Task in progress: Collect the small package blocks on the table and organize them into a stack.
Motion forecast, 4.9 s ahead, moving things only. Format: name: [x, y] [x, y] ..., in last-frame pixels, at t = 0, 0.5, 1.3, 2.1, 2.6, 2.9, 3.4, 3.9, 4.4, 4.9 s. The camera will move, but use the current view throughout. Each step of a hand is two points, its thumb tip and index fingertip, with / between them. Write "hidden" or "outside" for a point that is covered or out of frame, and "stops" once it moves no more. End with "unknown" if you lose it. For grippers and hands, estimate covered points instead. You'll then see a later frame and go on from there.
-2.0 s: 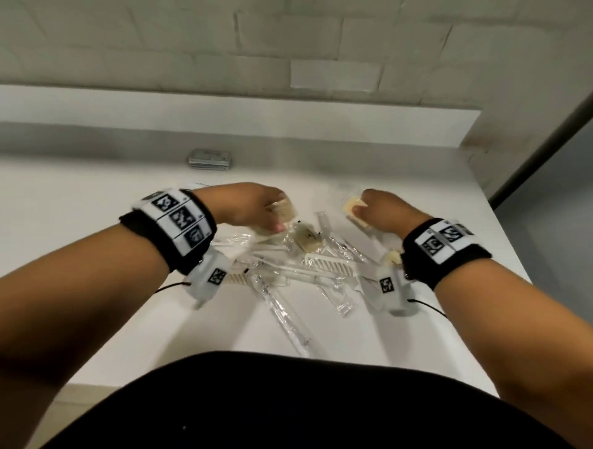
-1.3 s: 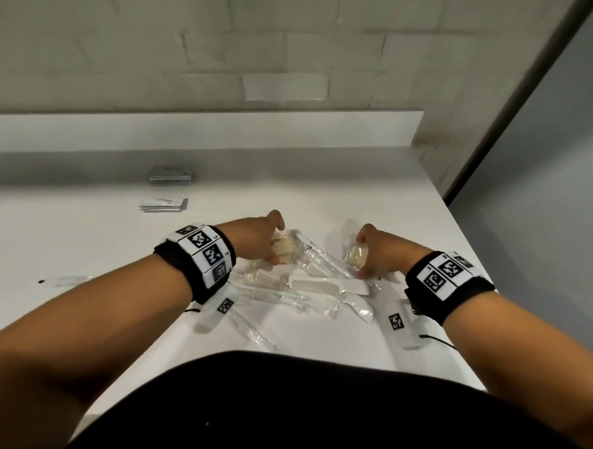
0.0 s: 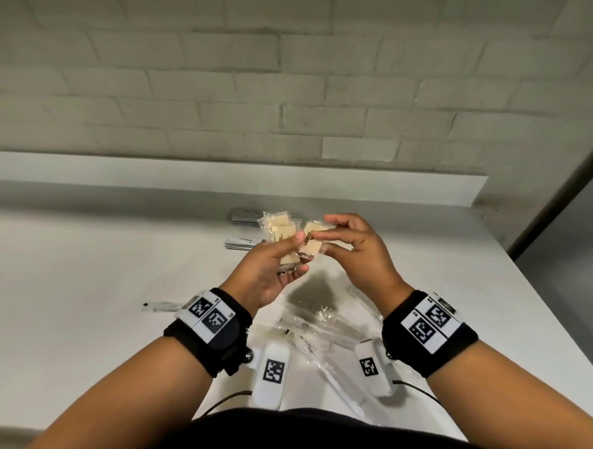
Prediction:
bunch of wrapped beige soap blocks: [282, 231] [267, 230] [257, 228] [270, 231] [256, 245] [247, 244] [243, 250] [241, 243] [239, 232] [226, 242]
wrapped beige soap block: [315, 237] [301, 241] [298, 230] [308, 264] [285, 254] [276, 250] [299, 266] stops
wrapped beige soap block: hidden hidden hidden hidden hidden hidden hidden [267, 234] [270, 234] [296, 224]
left hand: [303, 230]/[307, 235] [294, 246]/[292, 234] [287, 236]/[285, 226] [295, 241]/[286, 230] [280, 249]/[279, 243] [269, 244]/[269, 241] [252, 253]/[256, 250] [253, 232]/[260, 239] [266, 243]/[263, 231] [250, 243]/[245, 240]
right hand: [319, 247]/[313, 231] [313, 236]/[316, 242] [303, 246]/[309, 243] [311, 245]/[315, 246] [291, 259]/[292, 245] [282, 261]/[283, 243] [300, 266]/[303, 259] [275, 231]/[267, 226] [281, 230]/[285, 235] [306, 221]/[313, 219]

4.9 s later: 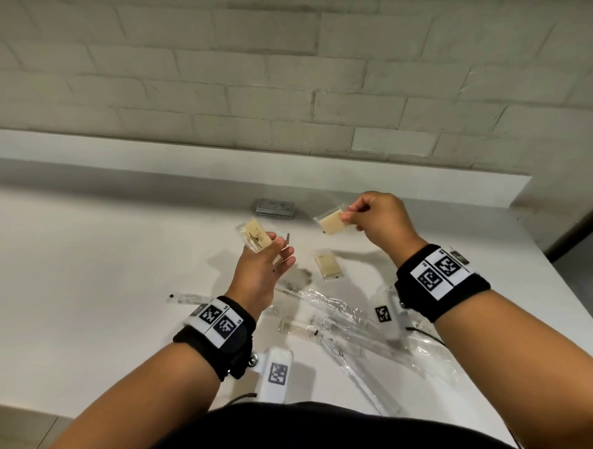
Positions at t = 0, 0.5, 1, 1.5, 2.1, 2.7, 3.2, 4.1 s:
bunch of wrapped beige soap blocks: [257, 236] [277, 248] [260, 243] [263, 240] [255, 231] [264, 235] [269, 240] [259, 238]
wrapped beige soap block: [333, 221] [331, 253] [319, 259] hidden hidden hidden hidden hidden
wrapped beige soap block: hidden hidden [281, 233] [296, 239] [294, 227] [312, 236] [322, 254] hidden
left hand: [282, 238]/[275, 235] [286, 251]/[288, 249] [281, 247]/[280, 241] [284, 234]/[286, 236] [283, 236]/[281, 225] [291, 240]/[284, 233] [287, 235]/[290, 237] [275, 237]/[281, 233]
right hand: [342, 218]/[351, 217] [341, 235]/[338, 236] [294, 229]/[297, 233] [310, 231]/[307, 234] [300, 246]/[306, 239] [321, 216]/[318, 224] [319, 228]/[321, 236] [292, 248]/[294, 237]

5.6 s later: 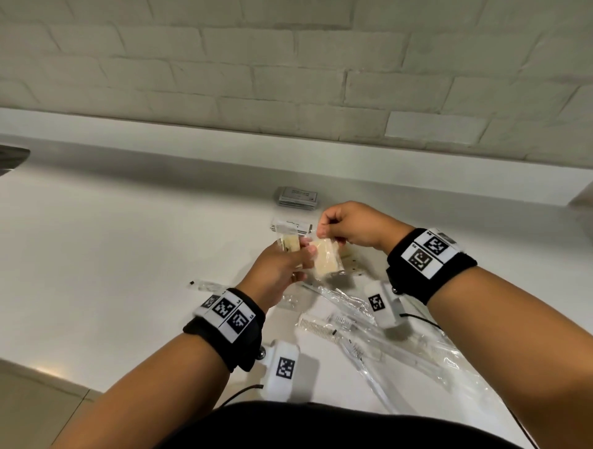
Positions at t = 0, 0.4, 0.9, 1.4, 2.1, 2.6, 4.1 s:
bunch of wrapped beige soap blocks: [290, 243] [291, 231] hidden hidden hidden hidden hidden
wrapped beige soap block: [326, 257] [322, 213] [348, 234] hidden hidden hidden hidden
wrapped beige soap block: hidden hidden [289, 247] [296, 229] [313, 236] [302, 222] hidden
stack of wrapped beige soap blocks: [348, 257] [348, 257] [348, 257] [348, 257] [348, 257] [348, 257] [339, 245]
left hand: [313, 247]/[310, 243] [315, 234]/[314, 231] [286, 234]/[301, 236] [292, 234]/[292, 235] [304, 241]/[304, 222] [302, 236]/[291, 225] [338, 256]/[333, 226]
right hand: [316, 230]/[322, 234] [335, 209]/[338, 211] [343, 211]/[347, 216] [306, 235]/[310, 234] [327, 224]/[321, 222] [317, 232]/[322, 229] [345, 259]/[341, 239]

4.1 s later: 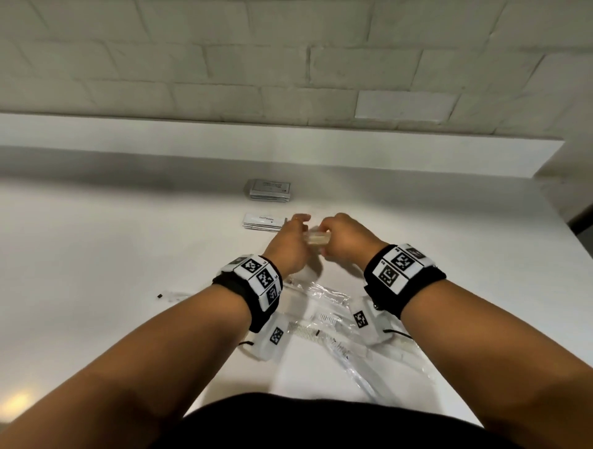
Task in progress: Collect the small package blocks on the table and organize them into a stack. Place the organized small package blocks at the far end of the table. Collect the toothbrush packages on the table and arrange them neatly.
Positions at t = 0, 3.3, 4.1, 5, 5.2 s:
stack of wrapped beige soap blocks: [317, 238] [319, 198] [315, 203] stops
wrapped white toothbrush: [178, 297] hidden hidden [247, 302] [269, 279]
wrapped white toothbrush: [320, 293] [320, 293] [330, 302] [256, 312] hidden
bunch of wrapped white toothbrushes: hidden hidden [359, 375] [332, 358] [338, 367]
left hand: [316, 250]/[309, 219] [308, 199]/[304, 207] [306, 291]/[308, 289] [232, 315]/[225, 310] [257, 296]/[253, 288]
right hand: [324, 253]/[319, 231] [323, 193]/[332, 193] [351, 311]/[364, 308] [346, 399]/[354, 367] [359, 394]/[359, 379]

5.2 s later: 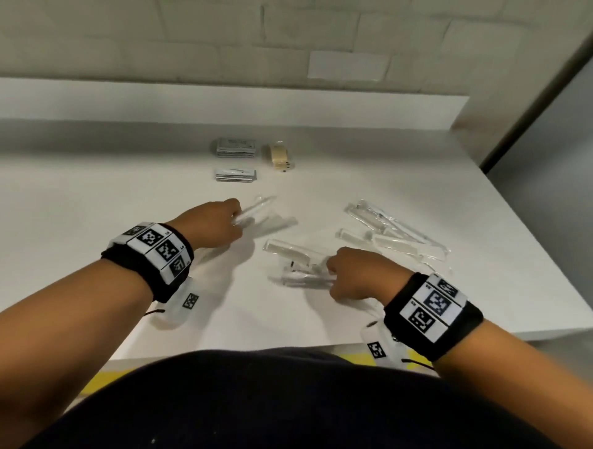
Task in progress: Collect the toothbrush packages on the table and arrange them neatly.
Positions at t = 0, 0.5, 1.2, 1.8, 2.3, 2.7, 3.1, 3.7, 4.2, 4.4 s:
wrapped white toothbrush: [248, 212] [315, 192] [337, 158] [345, 172] [325, 174] [296, 182] [275, 178] [321, 202] [339, 192] [334, 192]
wrapped white toothbrush: hidden hidden hidden [354, 185] [333, 170] [307, 177] [297, 182] [347, 139] [360, 179] [358, 178]
bunch of wrapped white toothbrushes: [315, 278] [389, 218] [407, 164] [404, 154] stops
left hand: [240, 227]/[235, 222] [324, 206]/[312, 195] [348, 172]/[329, 160] [344, 168]/[334, 151] [323, 176]/[310, 162] [295, 185]/[290, 177] [275, 185]/[272, 177] [293, 195]/[300, 190] [317, 185]/[311, 175] [346, 195]/[336, 191]
right hand: [335, 285]/[333, 277] [395, 233]/[405, 228] [413, 175]/[411, 166] [363, 171]/[356, 173] [362, 168]/[346, 167] [334, 175]/[309, 172] [326, 189]/[291, 171] [357, 148]/[360, 145] [365, 181]/[360, 175] [369, 193]/[368, 190]

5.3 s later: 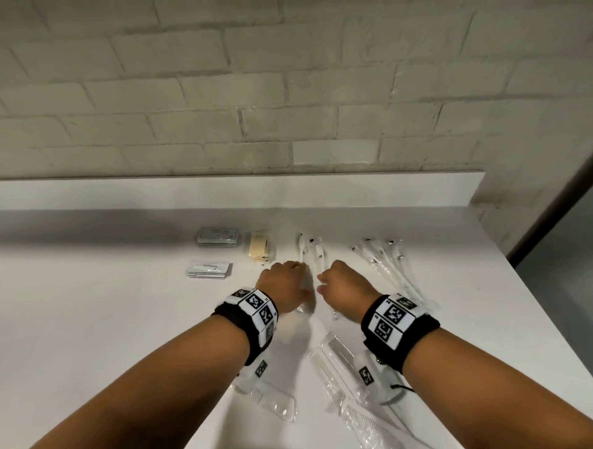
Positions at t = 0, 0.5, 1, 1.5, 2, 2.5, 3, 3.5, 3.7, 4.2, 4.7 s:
wrapped white toothbrush: [323, 266] [320, 261] [315, 255] stops
bunch of wrapped white toothbrushes: [389, 267] [389, 267] [383, 253] [382, 249] [375, 245] hidden hidden hidden hidden hidden hidden
wrapped white toothbrush: hidden hidden hidden hidden hidden [368, 221] [324, 269] [328, 258] stops
wrapped white toothbrush: hidden hidden hidden hidden hidden [347, 243] [347, 243] [347, 243] [364, 246] [344, 269] [346, 268]
wrapped white toothbrush: hidden hidden hidden hidden hidden hidden [400, 249] [400, 249] [400, 249] [400, 249] [376, 266]
left hand: [310, 296]/[304, 273] [305, 277]/[304, 252] [326, 288]/[323, 265] [328, 300]/[321, 269] [328, 302]/[322, 270] [327, 302]/[322, 274] [328, 297]/[321, 265] [325, 291]/[324, 264] [337, 297]/[335, 265] [338, 300]/[335, 275] [352, 304]/[349, 272]
right hand: [322, 284]/[326, 276] [317, 275]/[317, 259] [394, 271]/[395, 260] [381, 273]/[387, 249] [389, 263]/[385, 257] [369, 208]/[375, 212] [333, 263]/[330, 245] [348, 263]/[342, 247] [386, 265]/[387, 258] [361, 271]/[361, 258] [396, 262]/[392, 262]

